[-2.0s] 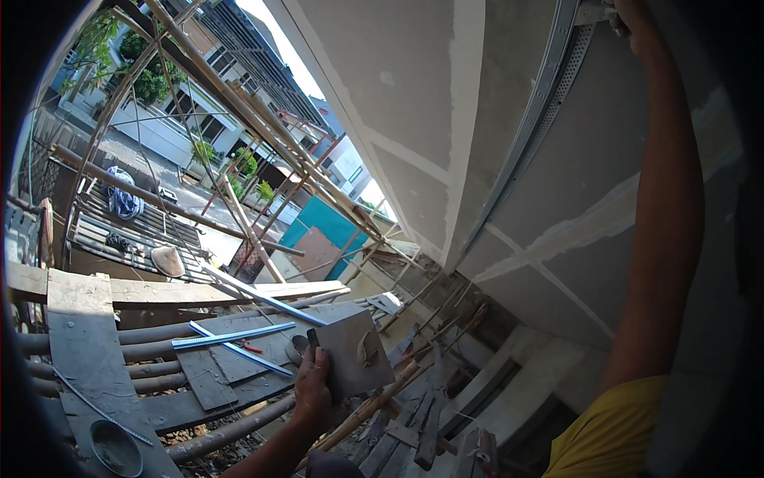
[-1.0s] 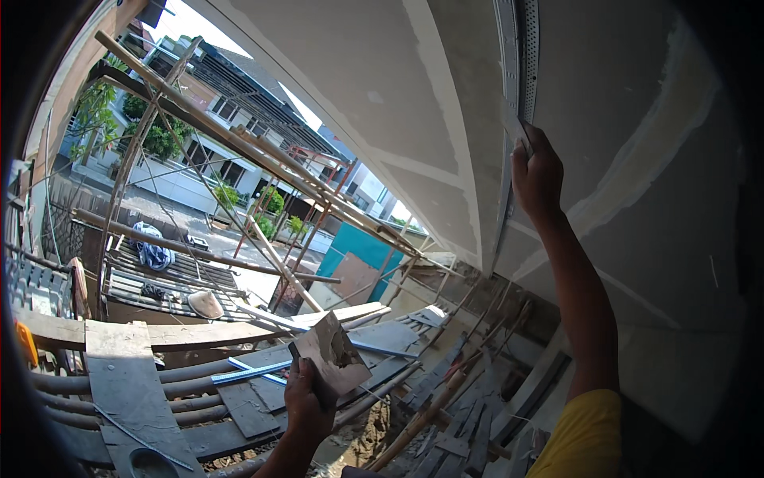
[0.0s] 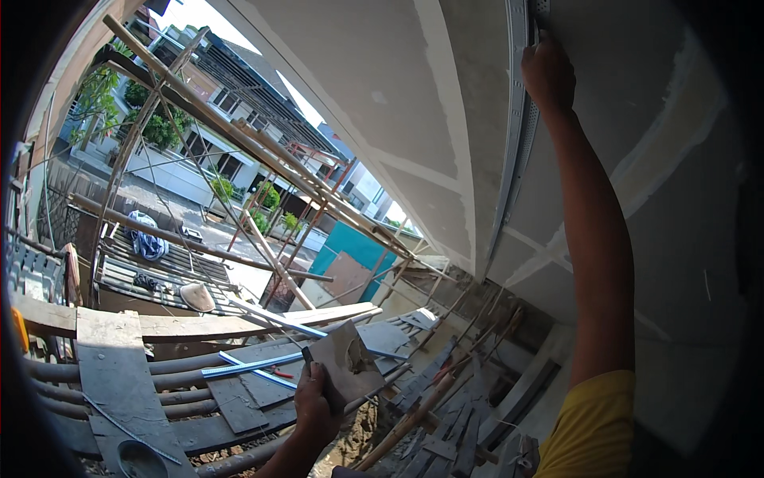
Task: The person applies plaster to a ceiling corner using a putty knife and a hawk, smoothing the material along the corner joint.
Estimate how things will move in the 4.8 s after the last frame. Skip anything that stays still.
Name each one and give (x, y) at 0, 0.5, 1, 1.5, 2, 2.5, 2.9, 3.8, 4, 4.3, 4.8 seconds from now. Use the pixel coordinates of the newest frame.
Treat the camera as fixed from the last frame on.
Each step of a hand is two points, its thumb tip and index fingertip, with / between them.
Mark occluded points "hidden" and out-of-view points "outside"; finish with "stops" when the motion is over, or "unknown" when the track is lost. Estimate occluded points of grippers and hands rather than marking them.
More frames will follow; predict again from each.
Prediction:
wide steel scraper with black grip (hawk): (344, 364) (342, 367) (345, 367) (342, 365) (343, 366) (344, 366) (350, 367) (354, 368) (356, 368) stops
narrower steel putty knife: (537, 31) (531, 44) (534, 13) (541, 11) outside outside outside outside outside outside outside
left hand: (315, 364)/(326, 359) (312, 364)/(323, 360) (315, 365)/(328, 356) (312, 363)/(325, 356) (314, 364)/(326, 358) (314, 363)/(326, 356) (321, 364)/(333, 358) (324, 364)/(337, 358) (327, 366)/(339, 361) stops
right hand: (532, 45)/(539, 34) (528, 55)/(536, 45) (527, 23)/(537, 14) (537, 22)/(546, 12) outside outside outside outside outside outside outside

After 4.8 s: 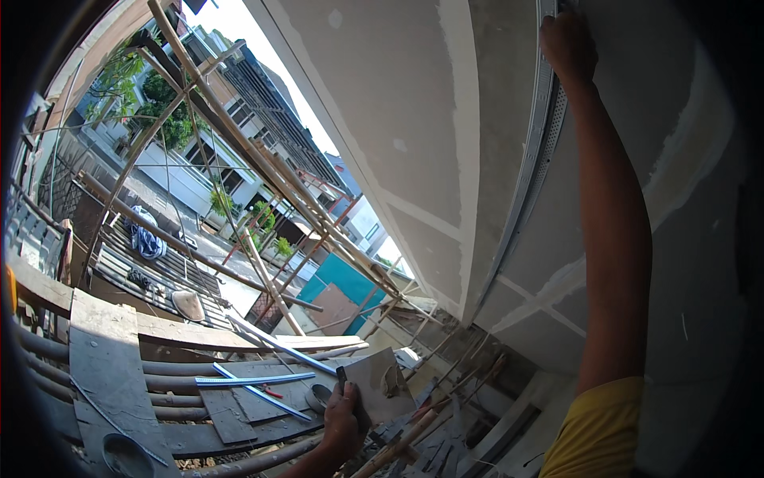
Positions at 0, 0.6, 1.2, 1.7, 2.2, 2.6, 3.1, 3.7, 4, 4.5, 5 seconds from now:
wide steel scraper with black grip (hawk): (376, 388) (377, 390) (373, 389) (377, 397) (376, 400) (343, 389) (303, 373) (287, 375) (296, 397) (298, 396) (314, 413)
narrower steel putty knife: (560, 8) outside (583, 76) (558, 127) (549, 137) (539, 146) (331, 387) (349, 389) (328, 411) (322, 425) (319, 433)
right hand: (554, 20)/(565, 16) outside (584, 84)/(590, 84) (556, 137)/(562, 125) (547, 145)/(552, 134) (534, 157)/(540, 147) (342, 399)/(339, 384) (352, 404)/(351, 392) (345, 412)/(338, 411) (337, 427)/(331, 425) (330, 432)/(324, 431)

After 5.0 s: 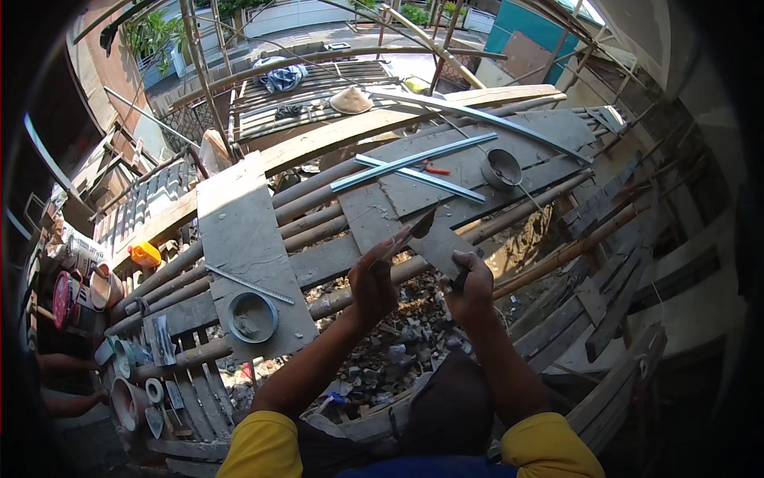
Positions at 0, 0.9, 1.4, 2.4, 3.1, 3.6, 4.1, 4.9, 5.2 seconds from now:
wide steel scraper with black grip (hawk): (406, 235) (378, 227) (379, 217) (370, 214) (345, 208) (359, 213) (371, 226) (313, 221) (342, 229)
narrower steel putty knife: (444, 251) (408, 225) (433, 249) (423, 227) (421, 255) (419, 246) (395, 223) (415, 232) (393, 256)
left hand: (386, 259)/(388, 242) (357, 225)/(375, 224) (365, 236)/(362, 221) (345, 214)/(364, 208) (323, 205)/(341, 202) (331, 211)/(345, 206) (345, 228)/(357, 223) (286, 224)/(298, 214) (313, 232)/(326, 225)
right hand: (461, 251)/(454, 248) (432, 251)/(417, 230) (453, 255)/(443, 249) (443, 245)/(429, 225) (431, 268)/(423, 257) (427, 258)/(419, 244) (417, 246)/(405, 227) (418, 248)/(414, 236) (403, 261)/(396, 250)

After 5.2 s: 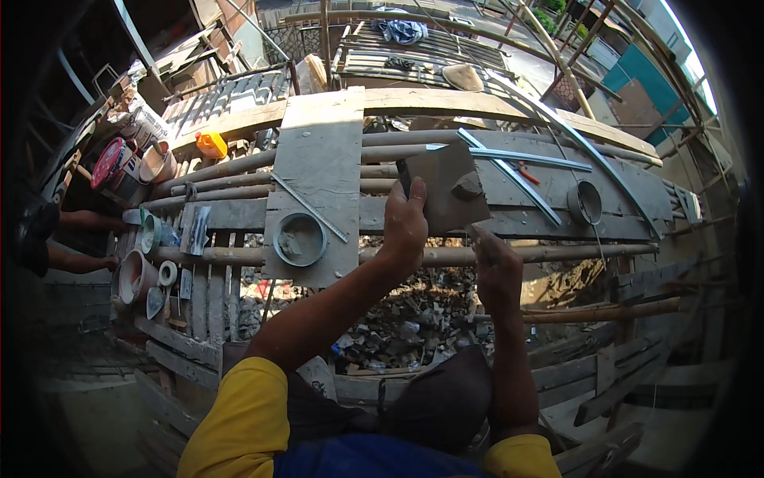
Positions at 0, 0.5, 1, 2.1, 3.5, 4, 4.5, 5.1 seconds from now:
wide steel scraper with black grip (hawk): (444, 189) (435, 182) (444, 184) (306, 256) (441, 227) (455, 219) (506, 214) (555, 206)
narrower steel putty knife: (477, 237) (486, 217) (473, 235) (480, 274) (521, 336) (511, 328) (531, 258) (573, 227)
light blue plaster bowl: (300, 240) (300, 240) (300, 240) (301, 241) (448, 205) (453, 196) (463, 195) (463, 195)
left hand: (415, 179)/(428, 179) (410, 169)/(416, 173) (419, 174)/(429, 175) (297, 252)/(303, 257) (436, 214)/(425, 223) (446, 207)/(437, 212) (504, 214)/(490, 209) (552, 191)/(539, 189)
right hand: (485, 246)/(483, 232) (487, 242)/(490, 222) (477, 247)/(480, 227) (487, 289)/(491, 281) (523, 344)/(521, 344) (512, 336)/(512, 333) (536, 265)/(533, 256) (578, 249)/(577, 235)

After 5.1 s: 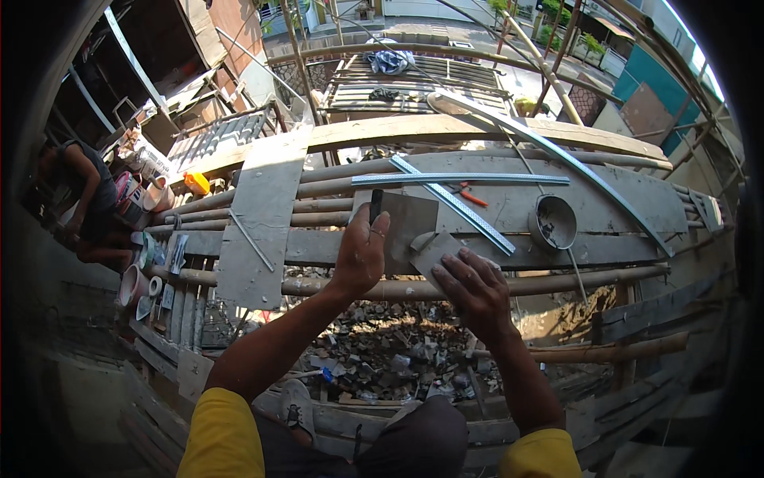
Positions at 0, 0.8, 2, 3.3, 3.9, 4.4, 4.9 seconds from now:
wide steel scraper with black grip (hawk): (403, 232) (411, 154) (447, 187) (443, 201) (265, 174) (303, 159) (348, 166)
narrower steel putty knife: (439, 257) hidden hidden hidden (615, 83) (631, 45) hidden
left hand: (383, 213)/(383, 212) (369, 143)/(389, 129) (398, 162)/(423, 149) (384, 170)/(421, 154) (225, 156)/(269, 103) (256, 138)/(294, 108) (288, 146)/(343, 123)

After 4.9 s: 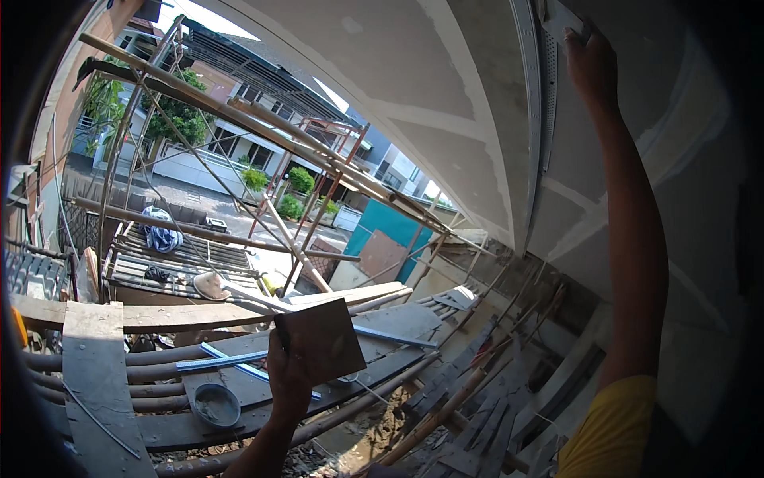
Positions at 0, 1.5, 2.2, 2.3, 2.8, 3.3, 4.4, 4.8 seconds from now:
wide steel scraper with black grip (hawk): (321, 342) (320, 339) (320, 341) (313, 336) (295, 329) (317, 340) (324, 343) (298, 324)
narrower steel putty knife: (563, 24) (346, 337) (358, 333) (386, 322) (563, 28) outside (342, 139) (390, 273)
left hand: (296, 335)/(299, 326) (300, 333)/(313, 321) (300, 335)/(300, 325) (291, 336)/(289, 322) (265, 331)/(266, 317) (291, 341)/(288, 326) (300, 335)/(309, 324) (265, 320)/(270, 297)
right hand: (573, 33)/(574, 16) (381, 360)/(355, 344) (386, 358)/(367, 344) (404, 343)/(386, 332) (569, 39)/(569, 23) outside (405, 185)/(369, 140) (417, 299)/(395, 290)

